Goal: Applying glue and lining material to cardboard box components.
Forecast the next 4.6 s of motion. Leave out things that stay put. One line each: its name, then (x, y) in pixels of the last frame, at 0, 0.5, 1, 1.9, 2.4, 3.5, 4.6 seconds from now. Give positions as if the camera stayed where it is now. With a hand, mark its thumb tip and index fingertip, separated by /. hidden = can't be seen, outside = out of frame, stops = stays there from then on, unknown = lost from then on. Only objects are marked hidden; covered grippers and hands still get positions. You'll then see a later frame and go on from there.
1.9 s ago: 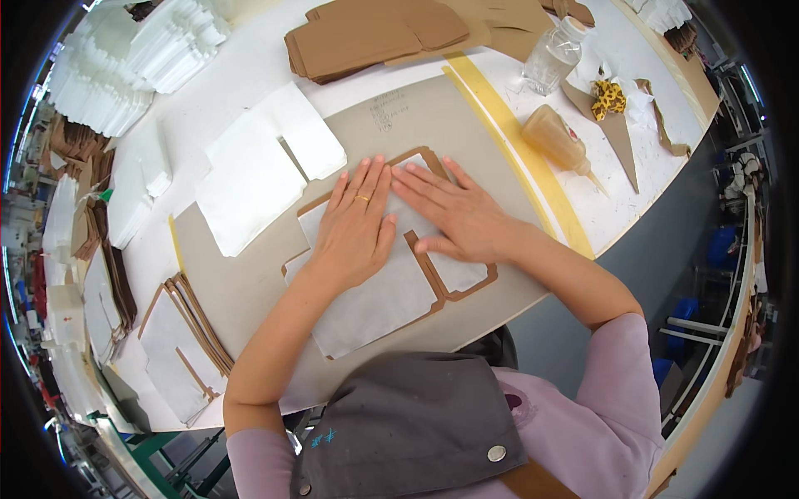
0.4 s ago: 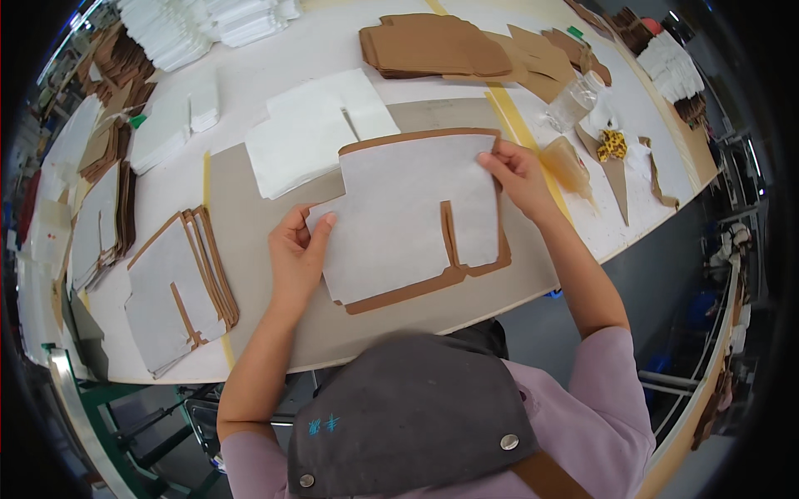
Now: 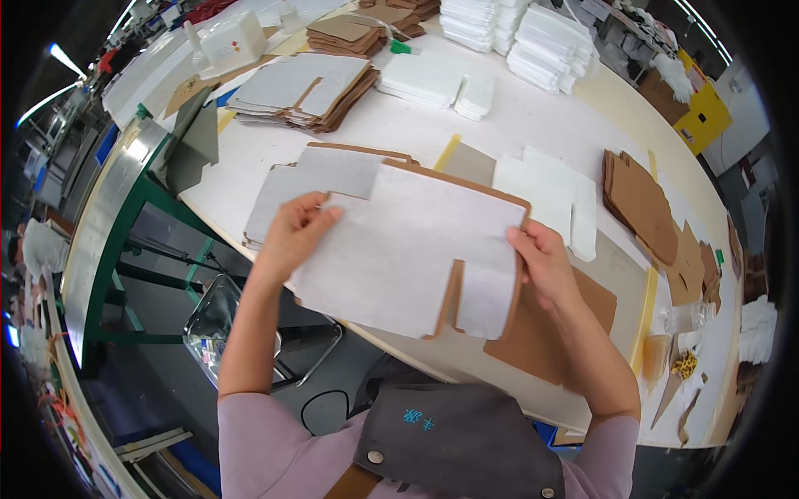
brown panel with white lining: (402, 249) (334, 208) (330, 191) (334, 208) (346, 206) stops
amber glue squeeze bottle: (654, 358) (654, 358) (654, 358) (654, 358) (654, 358) (636, 373) (637, 369)
left hand: (338, 208)/(340, 212) (283, 205)/(280, 181) (272, 166)/(259, 147) (277, 188)/(275, 171) (296, 201)/(286, 182) (531, 250)/(524, 260) (542, 274)/(526, 289)
right hand: (509, 229)/(500, 236) (355, 247)/(343, 208) (510, 286)/(510, 261) (396, 161)/(402, 155) (626, 307)/(656, 296) (638, 384)/(639, 371) (638, 367)/(643, 366)

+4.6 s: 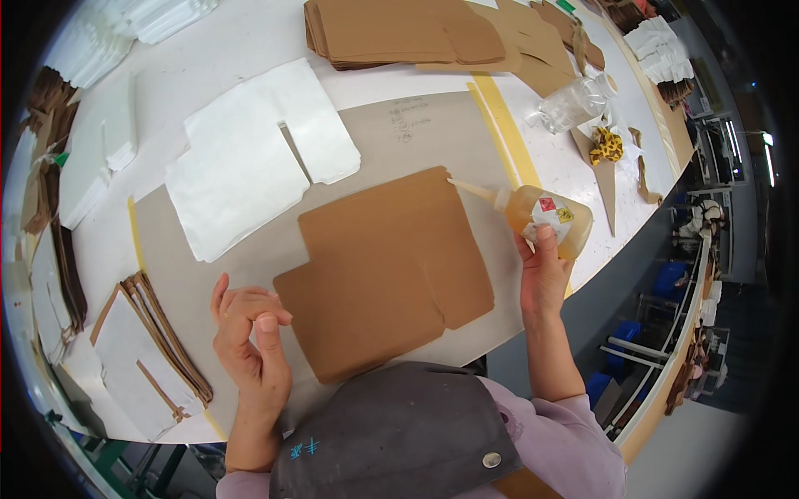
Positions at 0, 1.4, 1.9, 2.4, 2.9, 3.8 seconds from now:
amber glue squeeze bottle: (544, 218) (443, 247) (409, 278) (562, 143) (535, 134) (550, 277)
left hand: (268, 308)/(282, 320) (255, 292)/(266, 305) (231, 277)/(247, 289) (240, 257)/(256, 274) (232, 249)/(249, 270) (231, 252)/(248, 273)
right hand: (541, 225)/(551, 206) (427, 286)/(438, 217) (411, 328)/(396, 241) (579, 150)/(555, 128) (545, 136)/(533, 116) (556, 302)/(555, 245)

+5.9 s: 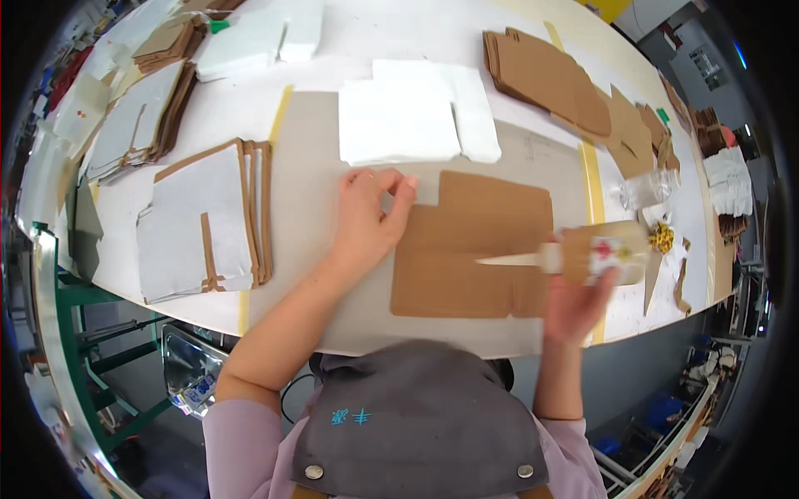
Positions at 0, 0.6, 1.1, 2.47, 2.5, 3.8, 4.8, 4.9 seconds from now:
white lining sheet: (416, 115) (416, 115) (431, 97) (417, 110) (414, 117) (438, 24) (425, 116) (422, 119)
amber glue squeeze bottle: (599, 254) hidden hidden (629, 239) stops
left hand: (413, 183)/(403, 201) (444, 177)/(431, 182) (427, 134)/(404, 86) (407, 136)/(377, 73) (402, 133)/(370, 65) outside (367, 141)/(352, 121) (371, 150)/(349, 124)
right hand: (606, 274)/(595, 234) (493, 179)/(492, 141) (431, 128)/(431, 130) (465, 74)/(449, 74) (454, 86)/(437, 80) (503, 9)/(510, 20) (486, 147)/(492, 132) (485, 153)/(495, 136)

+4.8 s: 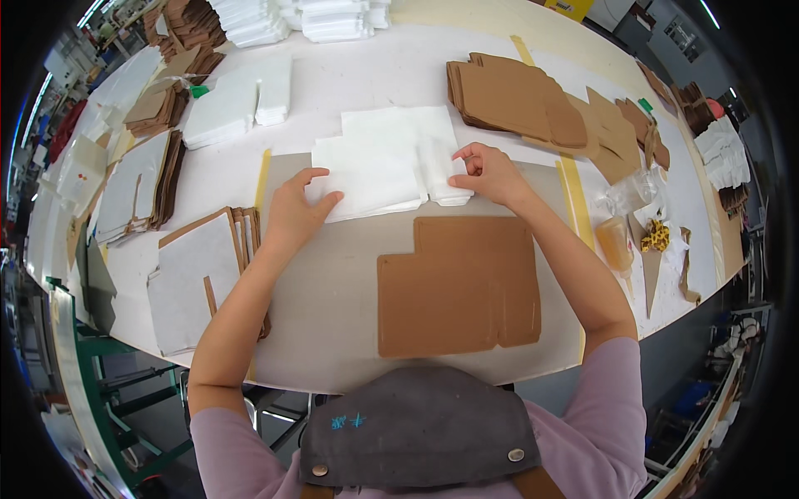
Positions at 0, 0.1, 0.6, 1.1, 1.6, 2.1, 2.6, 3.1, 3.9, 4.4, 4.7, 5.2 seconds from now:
white lining sheet: (390, 160) (388, 162) (390, 161) (386, 162) (410, 221) (469, 264) (458, 266) (461, 272) (463, 274) (460, 274) (465, 277) (465, 270)
left hand: (336, 195)/(321, 177) (342, 202)/(319, 179) (344, 204)/(309, 181) (337, 200)/(309, 200) (335, 234)/(330, 188) (392, 286)/(410, 272) (397, 287)/(404, 269) (393, 292)/(400, 276) (392, 296)/(401, 273) (389, 298)/(394, 275) (411, 286)/(420, 250) (472, 275)/(480, 244)
right hand: (453, 179)/(459, 162) (453, 185)/(462, 165) (453, 183)/(468, 172) (447, 188)/(461, 175) (495, 227)/(483, 208) (549, 274)/(545, 245) (535, 271)/(525, 241) (532, 275)/(523, 246) (533, 274)/(525, 247) (532, 273)/(523, 245) (533, 272)/(526, 246) (524, 275)/(519, 247)

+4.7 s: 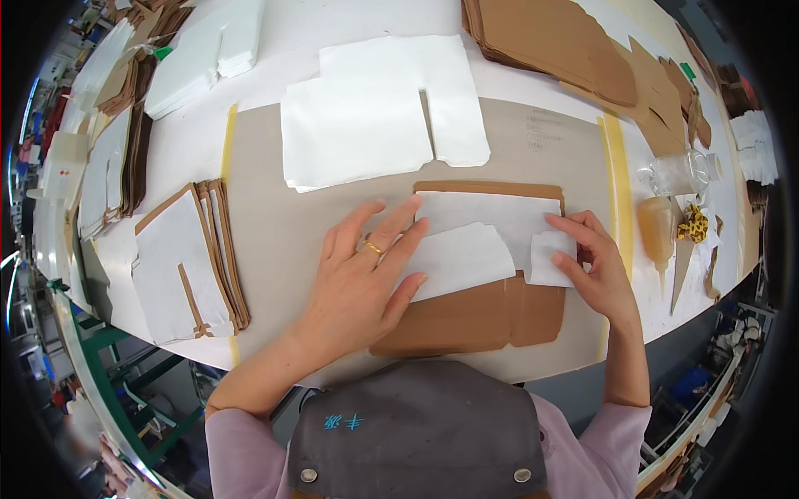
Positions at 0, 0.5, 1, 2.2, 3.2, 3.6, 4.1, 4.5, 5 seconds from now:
white lining sheet: (474, 245) (475, 240) (474, 247) (480, 254) (456, 269) (462, 268) stops
left hand: (404, 271)/(414, 228) (482, 258)/(494, 218) (506, 240)/(538, 222) (517, 246)/(542, 201) (368, 341)/(412, 325) (362, 359)/(396, 346) (472, 314)/(490, 239) (495, 349)/(532, 294) (442, 289)/(463, 238)
right hand: (557, 255)/(551, 220) (546, 258)/(542, 221) (553, 315)/(546, 304) (542, 345)/(542, 323) (493, 338)/(477, 319) (490, 381)/(479, 351) (505, 289)/(517, 221) (541, 216)/(540, 189) (536, 209)/(539, 193)

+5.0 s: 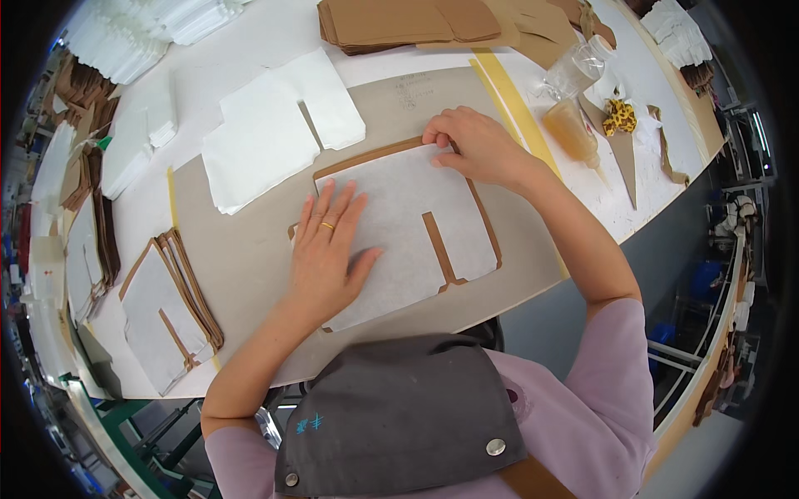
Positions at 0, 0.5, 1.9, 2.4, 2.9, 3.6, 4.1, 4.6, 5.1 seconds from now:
brown cardboard panel: (397, 235) (390, 233) (164, 323) stops
white lining sheet: (397, 237) (395, 234) (164, 325) stops
amber glue squeeze bottle: (571, 131) (571, 131) hidden hidden (585, 132) (539, 155) (535, 148) (531, 153) (508, 158)
left hand: (375, 256)/(370, 203) (351, 257)/(327, 206) (147, 317)/(130, 318) (307, 196)/(298, 200) (302, 210)/(299, 232) (293, 238)/(276, 265) (279, 233)/(257, 266) (283, 237)/(260, 262) (283, 236)/(263, 260)
right hand: (441, 158)/(436, 143) (426, 142)/(423, 136) (517, 139)/(536, 82) (564, 129)/(569, 94) (613, 147)/(599, 127) (553, 176)/(558, 165) (551, 174)/(555, 161) (549, 171)/(555, 161) (530, 177)/(541, 163)

